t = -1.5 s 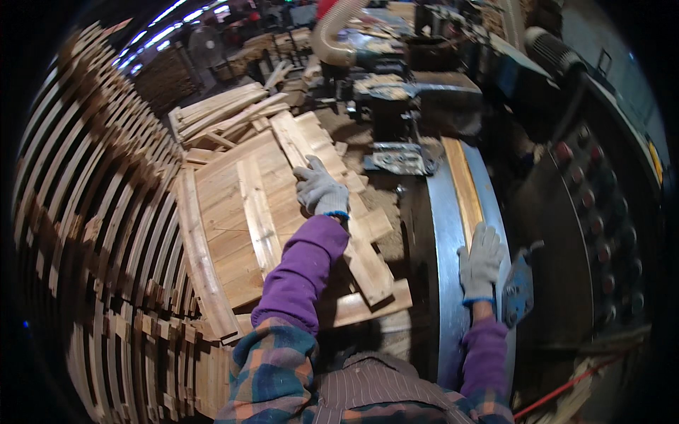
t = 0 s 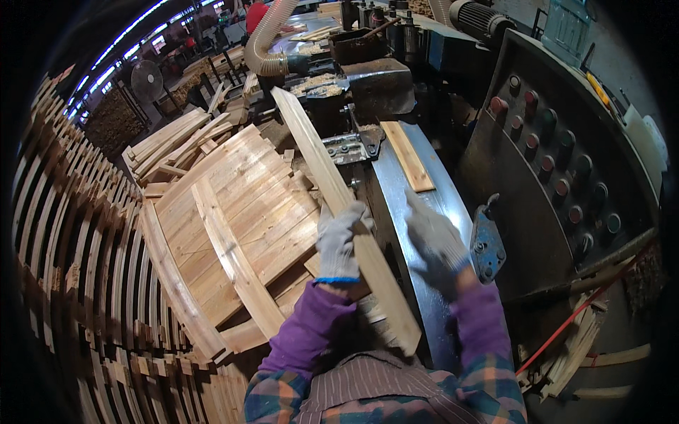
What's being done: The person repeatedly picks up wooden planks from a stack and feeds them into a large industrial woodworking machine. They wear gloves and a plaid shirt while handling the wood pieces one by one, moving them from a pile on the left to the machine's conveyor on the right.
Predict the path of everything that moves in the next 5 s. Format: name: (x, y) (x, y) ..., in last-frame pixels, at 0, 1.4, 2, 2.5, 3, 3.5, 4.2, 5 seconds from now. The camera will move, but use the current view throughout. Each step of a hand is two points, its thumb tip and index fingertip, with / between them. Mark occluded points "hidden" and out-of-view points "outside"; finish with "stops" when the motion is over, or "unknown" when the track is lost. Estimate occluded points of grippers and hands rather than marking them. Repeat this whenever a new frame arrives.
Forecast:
wooden plank: (342, 207) (385, 147) hidden hidden hidden hidden hidden hidden
wooden plank: (233, 254) (372, 217) (402, 166) (371, 156) hidden hidden hidden hidden
wooden plank: (175, 281) (175, 281) (172, 276) (288, 214) (410, 191) (379, 148) hidden hidden
wooden plank: hidden hidden (168, 282) (294, 211) (351, 242) (358, 211) (408, 155) hidden
wooden plank: (265, 326) (265, 326) (265, 326) (265, 326) (265, 326) (265, 326) (281, 318) (422, 244)
wooden plank: hidden hidden hidden hidden hidden hidden (289, 327) (367, 252)
left hand: (341, 208)/(355, 206) (378, 231)/(356, 199) (182, 282)/(160, 275) (294, 238)/(300, 227) (356, 260)/(375, 257) (388, 246)/(394, 228) (313, 339)/(314, 328) (379, 256)/(387, 255)
right hand: (406, 227)/(412, 201) (420, 335)/(425, 291) (418, 202)/(420, 180) (368, 311)/(374, 254) (426, 253)/(431, 243) (416, 315)/(424, 268) (412, 178)/(416, 169) (436, 332)/(456, 306)

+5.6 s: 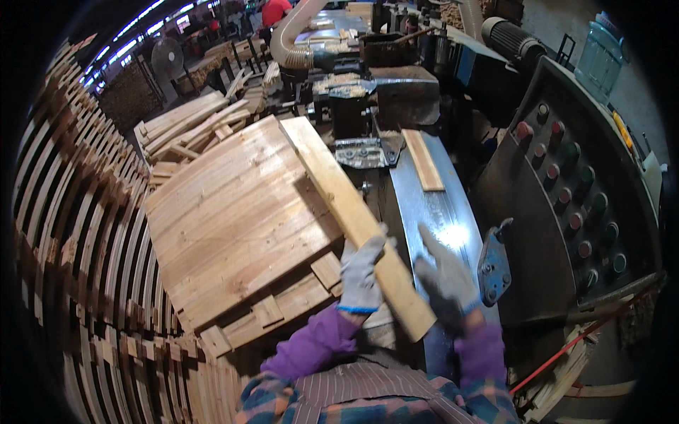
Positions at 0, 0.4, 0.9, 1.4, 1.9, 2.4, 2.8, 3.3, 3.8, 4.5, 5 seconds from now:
wooden plank: (355, 217) (440, 274) (436, 163) (417, 141) hidden hidden hidden hidden hidden hidden hidden
wooden plank: (271, 276) (271, 276) (290, 290) (385, 255) (435, 167) (410, 143) hidden hidden hidden hidden hidden
wooden plank: hidden hidden (289, 296) (377, 259) (359, 236) (417, 255) (431, 176) (422, 155) hidden hidden hidden
wooden plank: hidden hidden (256, 251) (256, 251) (256, 251) (256, 251) (246, 253) (239, 279) (440, 242) (406, 146) hidden
wooden plank: hidden hidden hidden hidden hidden hidden (250, 260) (247, 281) (364, 238) (407, 248) (435, 171)
wooden plank: hidden hidden hidden hidden hidden hidden hidden (235, 227) (235, 227) (235, 227) (248, 232)
left hand: (380, 251)/(384, 237) (363, 294)/(363, 288) (317, 311)/(309, 303) (384, 278)/(386, 257) (384, 265)/(394, 259) (393, 269)/(398, 260) (260, 249)/(265, 244) (307, 312)/(298, 286) (384, 263)/(396, 258) (391, 256)/(398, 246) (284, 222)/(262, 223)
right hand: (416, 265)/(427, 227) (444, 351)/(469, 322) (427, 197)/(433, 183) (424, 363)/(444, 330) (443, 200)/(448, 193) (443, 357)/(461, 326) (443, 243)/(449, 221) (370, 326)/(362, 263) (446, 321)/(469, 298) (436, 355)/(451, 320) (436, 210)/(444, 190)

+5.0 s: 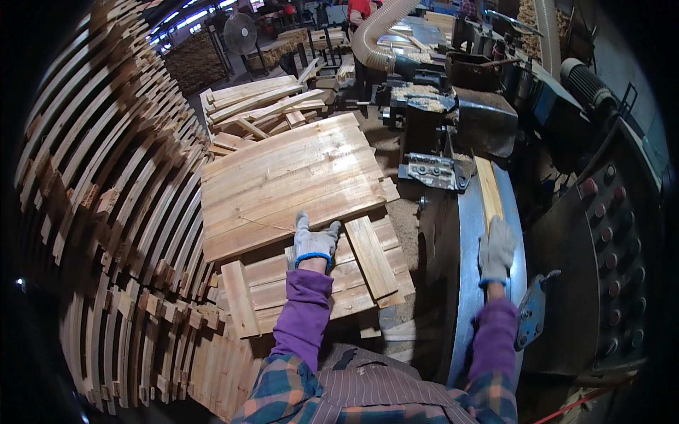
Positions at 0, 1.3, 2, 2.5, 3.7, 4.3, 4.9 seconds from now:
wooden plank: (297, 226) (493, 198) hidden hidden hidden hidden hidden
wooden plank: (297, 233) (406, 248) (486, 206) (491, 187) hidden hidden hidden
wooden plank: hidden (292, 199) (289, 205) (338, 210) (483, 177) hidden hidden
wooden plank: hidden hidden (290, 211) (330, 215) (470, 264) (484, 190) (487, 169)
wooden plank: hidden hidden hidden hidden (289, 184) (285, 182) (457, 274)
wooden plank: hidden hidden hidden hidden hidden (284, 191) (441, 271)
left hand: (336, 223)/(312, 219) (404, 252)/(414, 246) (293, 193)/(303, 196) (372, 282)/(372, 260) (433, 273)/(436, 263) (287, 192)/(281, 181) (434, 300)/(443, 293)
right hand: (484, 240)/(495, 222) (469, 241)/(483, 223) (484, 252)/(493, 237) (415, 326)/(435, 272) (456, 361)/(484, 331) (481, 229)/(485, 224) (449, 374)/(481, 348)

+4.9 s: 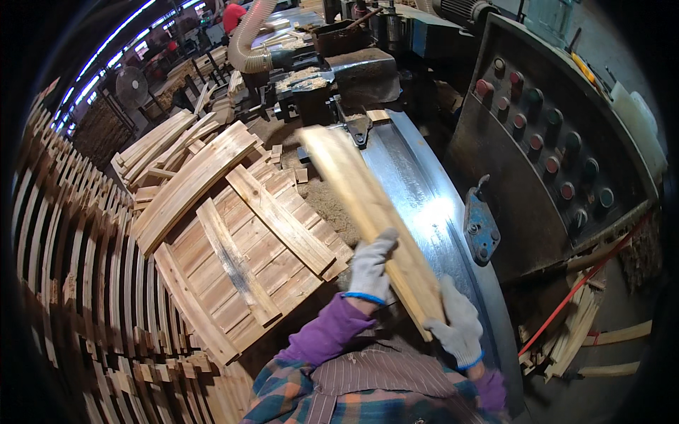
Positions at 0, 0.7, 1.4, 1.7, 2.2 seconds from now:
wooden plank: (373, 220) (377, 134) hidden hidden hidden
wooden plank: (367, 226) (309, 191) (396, 144) (375, 128) hidden
wooden plank: (197, 191) (197, 191) (197, 194) (219, 219) (416, 232)
wooden plank: hidden hidden (201, 201) (222, 228) (369, 230)
left hand: (379, 256)/(384, 246) (344, 216)/(347, 208) (196, 182)/(205, 189) (209, 225)/(211, 217) (374, 240)/(384, 232)
right hand: (425, 319)/(444, 282) (396, 263)/(396, 218) (413, 184)/(414, 164) (361, 181)/(363, 149) (436, 324)/(460, 288)

